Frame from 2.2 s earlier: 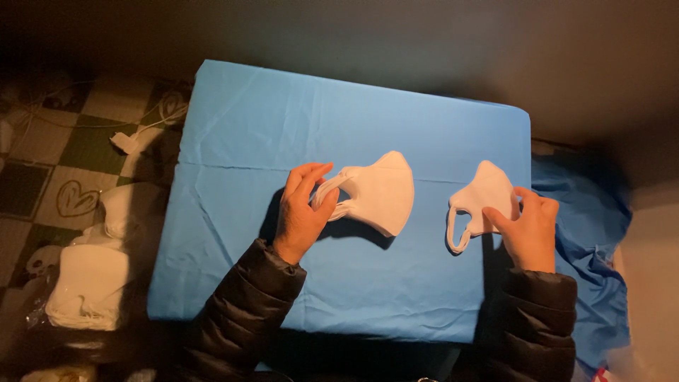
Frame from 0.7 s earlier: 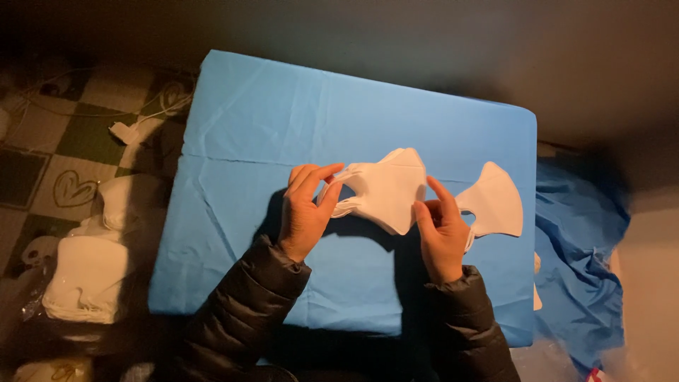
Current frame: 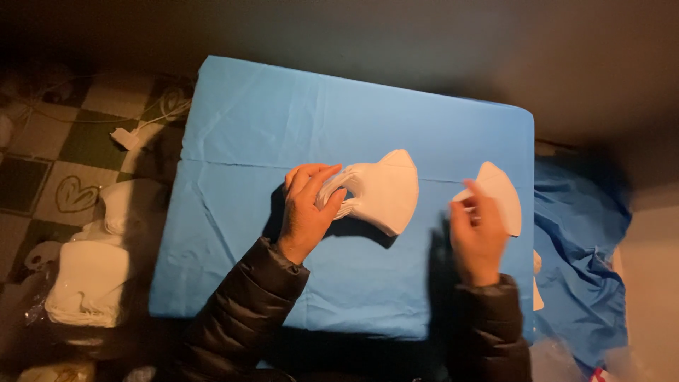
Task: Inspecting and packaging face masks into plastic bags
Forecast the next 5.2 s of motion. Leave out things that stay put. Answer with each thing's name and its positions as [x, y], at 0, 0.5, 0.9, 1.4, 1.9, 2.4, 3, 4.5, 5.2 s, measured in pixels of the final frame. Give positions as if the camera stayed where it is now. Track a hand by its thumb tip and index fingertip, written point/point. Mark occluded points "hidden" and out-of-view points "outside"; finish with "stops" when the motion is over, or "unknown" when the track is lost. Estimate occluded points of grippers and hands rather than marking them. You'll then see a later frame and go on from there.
white folded face mask: [500, 197] [500, 197] [488, 196] [496, 210] [401, 191] [399, 197] [385, 191] [387, 191] hidden
white folded face mask: hidden hidden hidden hidden [493, 197] [493, 197] [493, 197] [492, 201] [393, 183]
left hand: [342, 191]/[339, 168] [335, 187]/[335, 168] [335, 187]/[335, 166] [343, 197]/[336, 166] [341, 190]/[336, 160] [357, 218]/[346, 166] [334, 182]/[337, 162] [340, 189]/[335, 160] [336, 169]/[341, 147]
right hand: [458, 203]/[468, 182] [498, 211]/[527, 182] [498, 212]/[517, 187] [537, 216]/[532, 208] [441, 204]/[454, 175] [444, 230]/[456, 179] [420, 201]/[424, 177] [516, 207]/[515, 210] [414, 189]/[428, 160]

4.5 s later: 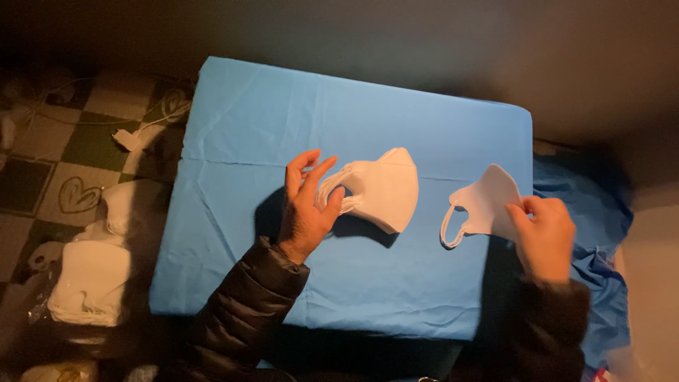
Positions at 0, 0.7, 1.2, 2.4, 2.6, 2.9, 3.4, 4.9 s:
white folded face mask: [490, 202] [390, 183] hidden hidden hidden hidden hidden hidden
stack of white face masks: [382, 195] [382, 195] [389, 188] [369, 230] [371, 230] [370, 226] [370, 224] [382, 225]
left hand: [338, 190]/[332, 161] [334, 170]/[339, 148] [391, 177]/[361, 152] [349, 236]/[362, 206] [348, 237]/[363, 203] [341, 239]/[360, 197] [346, 235]/[363, 203] [337, 239]/[337, 211]
right hand: [514, 208]/[514, 210] [412, 190]/[426, 161] [397, 197]/[422, 169] [377, 249]/[406, 191] [378, 249]/[406, 194] [375, 250]/[389, 201] [375, 247]/[411, 196] [400, 225]/[421, 198]

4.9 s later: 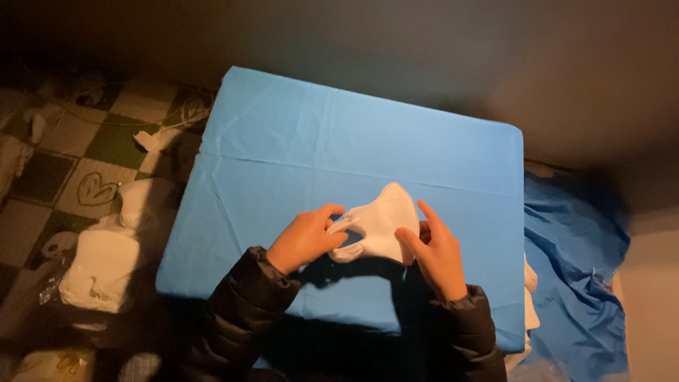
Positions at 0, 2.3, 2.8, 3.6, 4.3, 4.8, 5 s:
clear plastic bag: hidden hidden [551, 259] [392, 146] [354, 141] [349, 142] [345, 143]
left hand: [340, 238]/[341, 213] [323, 225]/[330, 216] [329, 228]/[336, 217] [342, 177]/[317, 126] [344, 147]/[346, 117] [342, 171]/[348, 140] [321, 164]/[347, 141]

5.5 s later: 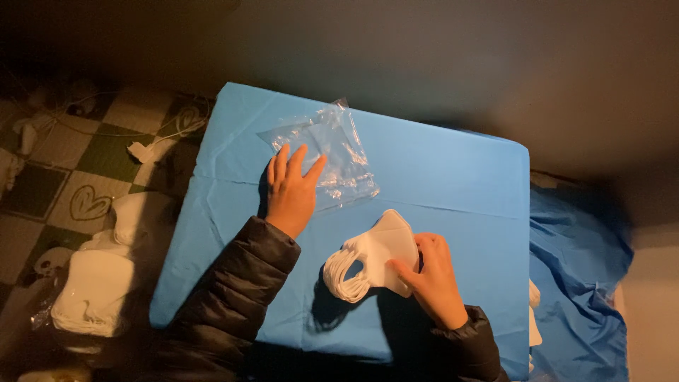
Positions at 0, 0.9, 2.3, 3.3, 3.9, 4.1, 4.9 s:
stack of white face masks: [381, 255] [359, 264] [357, 255] [352, 235] [356, 240] [359, 234] [368, 223]
clear plastic bag: [325, 156] [358, 192] [362, 191] [351, 187] [353, 196] [352, 194] [356, 200]
left hand: [303, 177]/[322, 159] [348, 214]/[358, 202] [353, 236]/[339, 203] [330, 217]/[336, 211] [333, 239]/[345, 225] [328, 240]/[339, 219] [342, 245]/[343, 219]
right hand: [394, 263]/[402, 245] [389, 278]/[381, 236] [380, 253]/[383, 225] [379, 246]/[367, 215] [384, 236]/[371, 221] [387, 235]/[370, 220] [384, 235]/[349, 212]

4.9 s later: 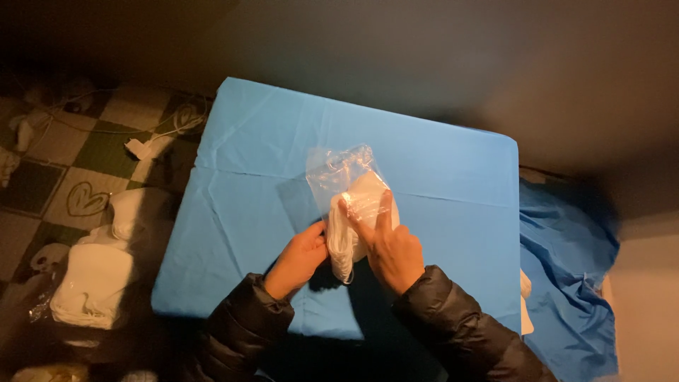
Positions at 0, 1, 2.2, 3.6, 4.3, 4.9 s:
stack of white face masks: [362, 216] [341, 203] [333, 194] [339, 200] [347, 203] [357, 201]
clear plastic bag: [350, 194] [335, 201] [329, 197] [338, 208] [344, 211] [355, 207]
left hand: [337, 238]/[337, 213] [350, 262]/[354, 264] [327, 230]/[301, 191] [303, 221]/[299, 221] [313, 237]/[312, 231] [309, 220]/[311, 225]
right hand: [377, 227]/[343, 205] [358, 227]/[323, 193] [341, 238]/[338, 209] [334, 276]/[326, 261] [371, 268]/[358, 254] [372, 261]/[367, 257]

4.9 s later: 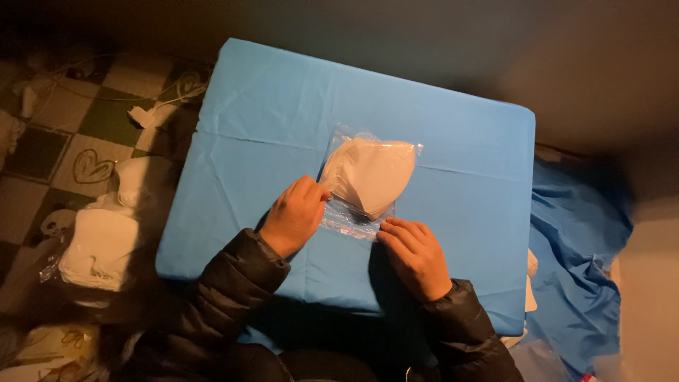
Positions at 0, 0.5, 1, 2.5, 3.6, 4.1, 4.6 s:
stack of white face masks: [369, 176] [376, 178] [378, 179] [73, 231] hidden hidden hidden
clear plastic bag: [367, 183] [374, 178] [377, 179] [73, 233] hidden hidden hidden
small bunch of white face masks: hidden hidden hidden hidden [528, 197] [527, 211] [542, 231]
left hand: [319, 195]/[321, 200] [337, 199]/[325, 201] [340, 191]/[326, 193] [89, 250]/[72, 246] [183, 190]/[165, 166] [326, 207]/[329, 184] [332, 214]/[337, 196]
right hand: [384, 238]/[378, 234] [401, 228]/[396, 223] [400, 216]/[412, 200] [433, 239]/[428, 236] [570, 265]/[582, 265] [519, 232]/[548, 216] [551, 237]/[552, 239]

